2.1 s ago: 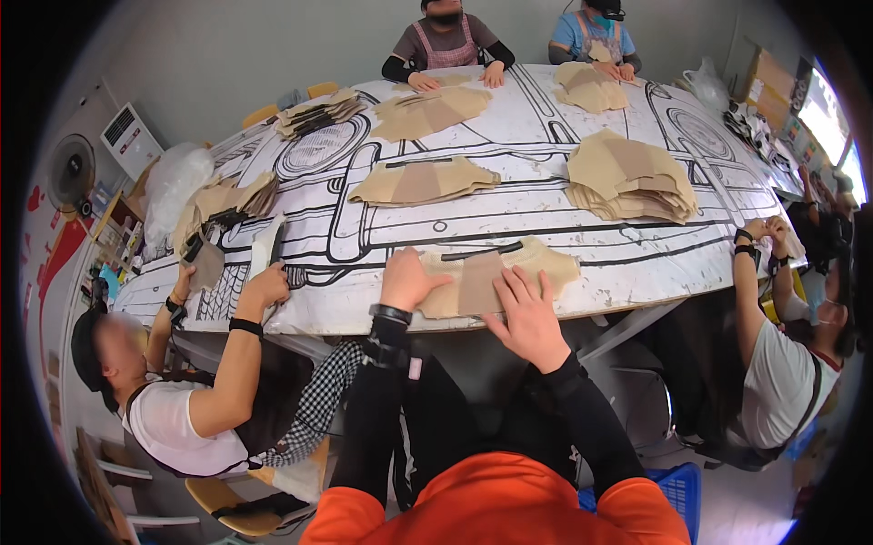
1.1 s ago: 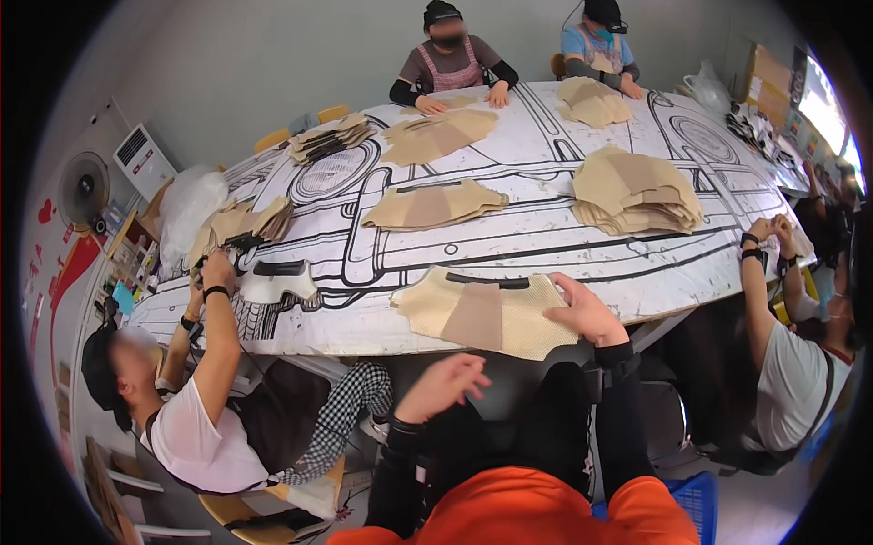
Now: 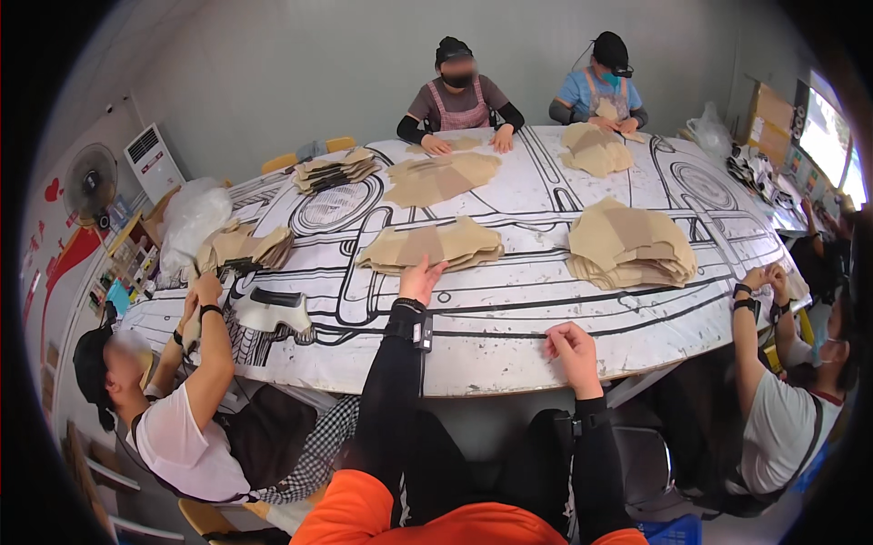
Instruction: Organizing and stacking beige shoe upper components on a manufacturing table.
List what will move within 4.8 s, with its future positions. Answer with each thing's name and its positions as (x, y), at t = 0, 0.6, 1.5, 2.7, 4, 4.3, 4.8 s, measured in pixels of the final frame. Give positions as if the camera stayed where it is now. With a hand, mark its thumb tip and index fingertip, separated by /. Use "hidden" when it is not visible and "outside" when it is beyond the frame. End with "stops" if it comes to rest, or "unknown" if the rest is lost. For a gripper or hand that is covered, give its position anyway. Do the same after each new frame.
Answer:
left hand: (426, 250)/(434, 251) (428, 253)/(437, 259) (441, 353)/(433, 342) (429, 351)/(424, 340) (555, 424)/(557, 424) (551, 414)/(552, 429) (550, 426)/(547, 433)
right hand: (554, 333)/(549, 334) (557, 332)/(551, 333) (512, 358)/(520, 336) (510, 356)/(523, 327) (548, 332)/(548, 324) (539, 341)/(535, 334) (534, 345)/(531, 341)

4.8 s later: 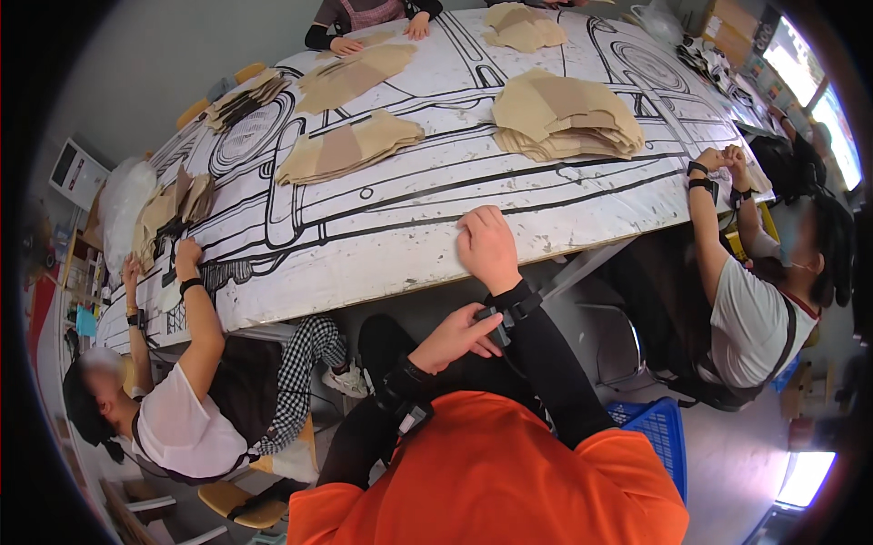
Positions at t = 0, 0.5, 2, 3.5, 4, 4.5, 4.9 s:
left hand: (499, 315)/(499, 322) (345, 225)/(354, 221) (357, 256)/(353, 251) (353, 254)/(341, 241) stops
right hand: (468, 229)/(463, 226) (467, 231)/(466, 218) (465, 232)/(472, 213) (461, 238)/(464, 209) stops

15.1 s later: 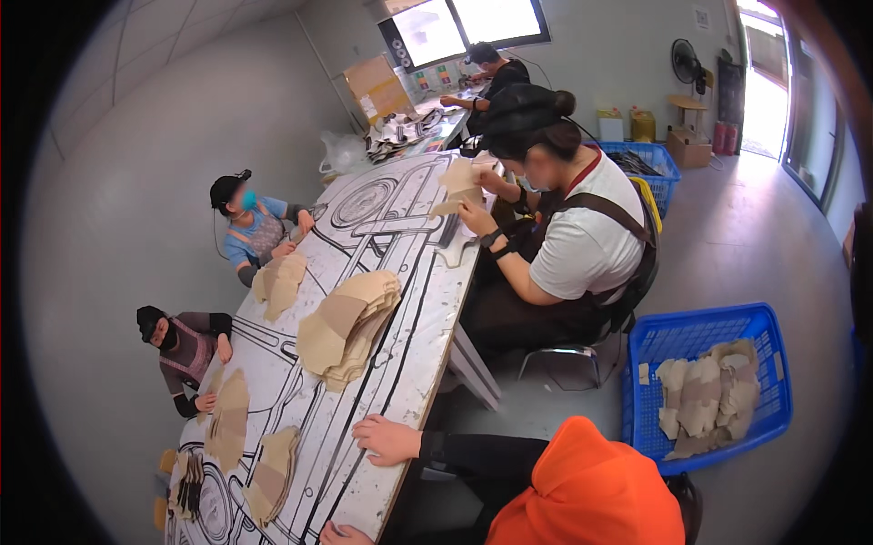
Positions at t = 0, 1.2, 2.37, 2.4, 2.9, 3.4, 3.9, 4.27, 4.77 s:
right hand: (370, 458)/(354, 442) (377, 458)/(361, 446) (375, 458)/(357, 442) (374, 458)/(359, 443) (373, 459)/(355, 443) (373, 460)/(362, 449) (373, 460)/(366, 450) (370, 453)/(340, 430) (372, 453)/(340, 421)

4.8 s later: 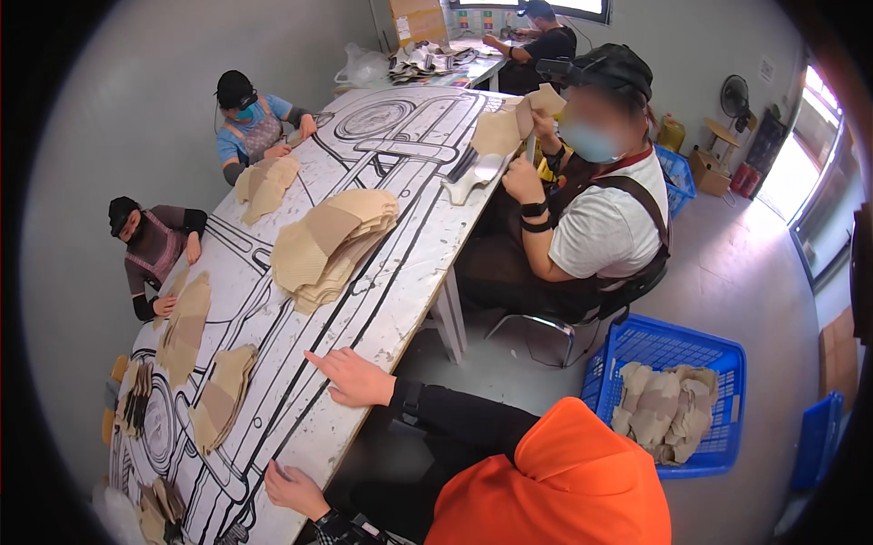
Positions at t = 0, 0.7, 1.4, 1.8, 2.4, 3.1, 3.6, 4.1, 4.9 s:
right hand: (335, 388)/(307, 348) (324, 391)/(331, 382) (312, 419)/(285, 413) (317, 380)/(332, 405) (326, 402)/(323, 385) (331, 400)/(327, 386) (332, 399)/(317, 377) stops

